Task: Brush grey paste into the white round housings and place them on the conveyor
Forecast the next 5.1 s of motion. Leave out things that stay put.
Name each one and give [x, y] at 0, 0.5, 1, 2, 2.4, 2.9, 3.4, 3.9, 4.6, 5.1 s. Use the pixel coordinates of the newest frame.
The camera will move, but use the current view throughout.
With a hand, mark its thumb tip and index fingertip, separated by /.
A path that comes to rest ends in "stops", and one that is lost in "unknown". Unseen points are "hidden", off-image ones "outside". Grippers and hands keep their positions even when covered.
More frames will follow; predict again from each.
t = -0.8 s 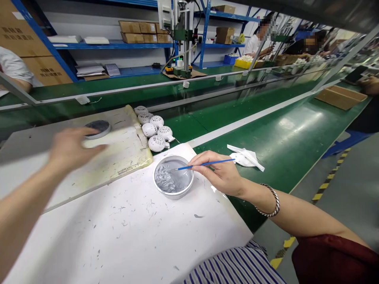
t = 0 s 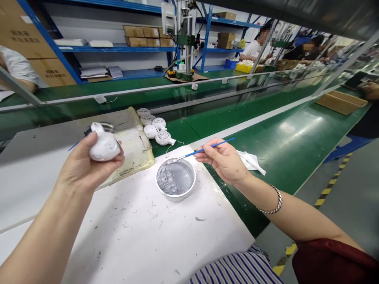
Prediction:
thin blue paintbrush: [201, 151] [200, 154] [200, 148] [184, 133] [173, 156] [180, 166] [226, 153] [206, 171] [204, 157] [203, 157]
white round housing: [104, 147] [100, 167] [104, 174] [131, 195] [128, 198] [132, 196] hidden hidden hidden hidden
white round housing: [163, 137] [163, 137] [163, 137] [163, 137] [163, 137] [163, 137] [163, 137] [163, 137] [142, 131] [120, 171]
left hand: [102, 136]/[103, 134] [99, 166]/[94, 159] [104, 171]/[100, 158] [126, 170]/[141, 173] [123, 172]/[140, 173] [135, 187]/[139, 172] unknown
right hand: [205, 146]/[205, 149] [201, 150]/[203, 152] [206, 142]/[207, 144] [189, 125]/[193, 130] [169, 152]/[173, 154] [171, 170]/[172, 172] [219, 155]/[220, 156] [198, 174]/[195, 172] [204, 153]/[206, 155] [200, 155]/[202, 156]

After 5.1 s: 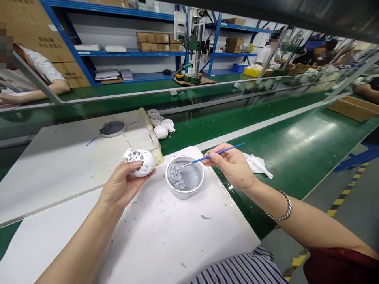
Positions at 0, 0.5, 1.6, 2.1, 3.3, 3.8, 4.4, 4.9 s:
thin blue paintbrush: [212, 155] [212, 147] [186, 151] [192, 153] [221, 170] [214, 169] [213, 152] [217, 152]
white round housing: [140, 163] [142, 168] [147, 182] [147, 184] hidden hidden hidden hidden
white round housing: [160, 132] [160, 132] [160, 132] [160, 132] [160, 132] [157, 123] [117, 149] [139, 165]
left hand: [143, 161]/[140, 152] [148, 167]/[146, 155] [142, 161]/[152, 161] [155, 182]/[155, 165] [153, 136]/[145, 123] [164, 124]/[155, 117] [116, 153]/[114, 139] [134, 176]/[139, 150]
right hand: [210, 153]/[211, 155] [216, 141]/[216, 145] [184, 145]/[189, 147] [185, 153]/[190, 155] [212, 173]/[210, 171] [205, 173]/[204, 172] [215, 148]/[216, 150] [216, 148]/[217, 150]

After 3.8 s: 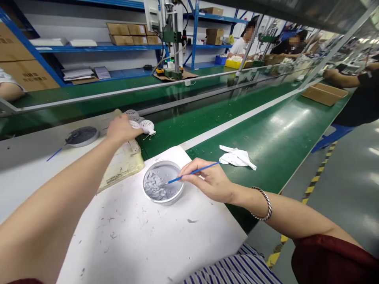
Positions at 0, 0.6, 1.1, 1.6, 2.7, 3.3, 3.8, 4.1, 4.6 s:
thin blue paintbrush: [192, 173] [189, 155] [193, 155] [189, 151] [171, 228] [154, 192] [153, 210] [145, 218] [149, 256]
white round housing: [134, 126] [79, 164] [106, 181] [114, 195] [117, 203] [123, 221] [116, 215] [118, 218] [101, 229]
left hand: [142, 127]/[130, 119] [75, 170]/[74, 152] [99, 196]/[106, 162] [108, 184]/[113, 170] [109, 180]/[122, 174] [113, 190]/[134, 185] [104, 187]/[127, 178] [105, 191]/[127, 179] [98, 233]/[114, 190]
right hand: [183, 179]/[182, 178] [189, 151]/[192, 152] [191, 151]/[194, 152] [191, 145]/[194, 147] [156, 228]/[148, 247] [118, 206]/[114, 198] [122, 206]/[113, 205] [123, 231]/[116, 228] [128, 283]/[105, 264]

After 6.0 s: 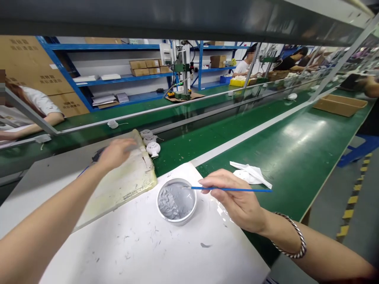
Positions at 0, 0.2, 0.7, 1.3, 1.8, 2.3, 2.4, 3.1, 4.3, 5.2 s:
thin blue paintbrush: [228, 189] [209, 185] [198, 185] [196, 176] [198, 164] [190, 160] [186, 151] [157, 135] [179, 184] [227, 177]
white round housing: [153, 148] [154, 150] [127, 155] [125, 190] [123, 194] [132, 199] [134, 200] [139, 204] [138, 210] [50, 187]
left hand: [132, 145]/[134, 144] [161, 144]/[161, 144] [121, 149]/[131, 145] [119, 182]/[122, 176] [112, 179]/[123, 173] [124, 185]/[128, 182] [128, 185]/[132, 182] [131, 188]/[139, 185] [139, 213]/[147, 192] [88, 186]/[79, 177]
right hand: [212, 193]/[200, 185] [203, 188]/[200, 186] [190, 191]/[189, 189] [194, 173]/[197, 174] [203, 159]/[207, 160] [194, 152]/[199, 156] [191, 141]/[196, 147] [165, 121]/[168, 129] [169, 189]/[176, 188] [219, 176]/[224, 176]

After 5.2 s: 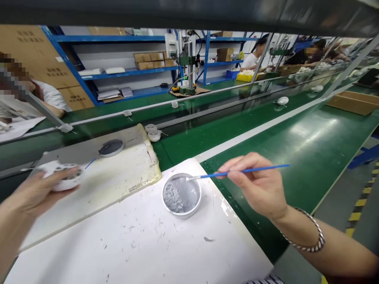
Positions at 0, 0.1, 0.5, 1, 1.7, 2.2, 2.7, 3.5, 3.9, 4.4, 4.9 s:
thin blue paintbrush: [237, 172] [235, 175] [228, 171] [215, 173] [202, 168] [200, 157] [184, 144] [181, 179] [197, 222] [185, 189] [168, 202]
white round housing: [154, 135] [154, 135] [154, 135] [145, 147] [122, 177] [141, 190] [134, 197] [145, 211] [141, 211] [139, 214] [134, 208]
right hand: [228, 171]/[234, 171] [227, 175]/[232, 174] [223, 175]/[226, 173] [208, 178]/[210, 175] [200, 165]/[204, 167] [206, 151]/[210, 154] [192, 133]/[199, 138] [176, 180]/[182, 179] [179, 216]/[172, 234] [155, 192]/[149, 188] [137, 202]/[146, 197]

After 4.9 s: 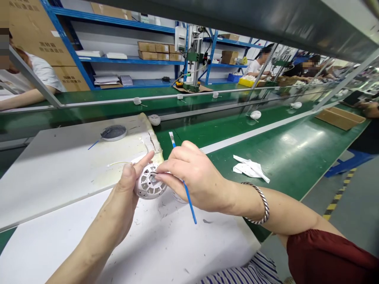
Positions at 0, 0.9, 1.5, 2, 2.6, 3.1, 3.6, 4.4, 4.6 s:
thin blue paintbrush: [183, 178] [188, 184] [223, 171] [241, 164] [239, 158] [248, 159] [242, 154] [210, 162] [210, 161]
white round housing: [152, 181] [156, 184] outside outside hidden hidden hidden hidden hidden
white round housing: [155, 120] [155, 120] [155, 120] [155, 120] [155, 120] [156, 120] [145, 111] [143, 164] [140, 164]
left hand: [128, 161]/[154, 153] [151, 180]/[149, 154] outside unknown
right hand: [157, 175]/[161, 173] [178, 191]/[157, 183] unknown

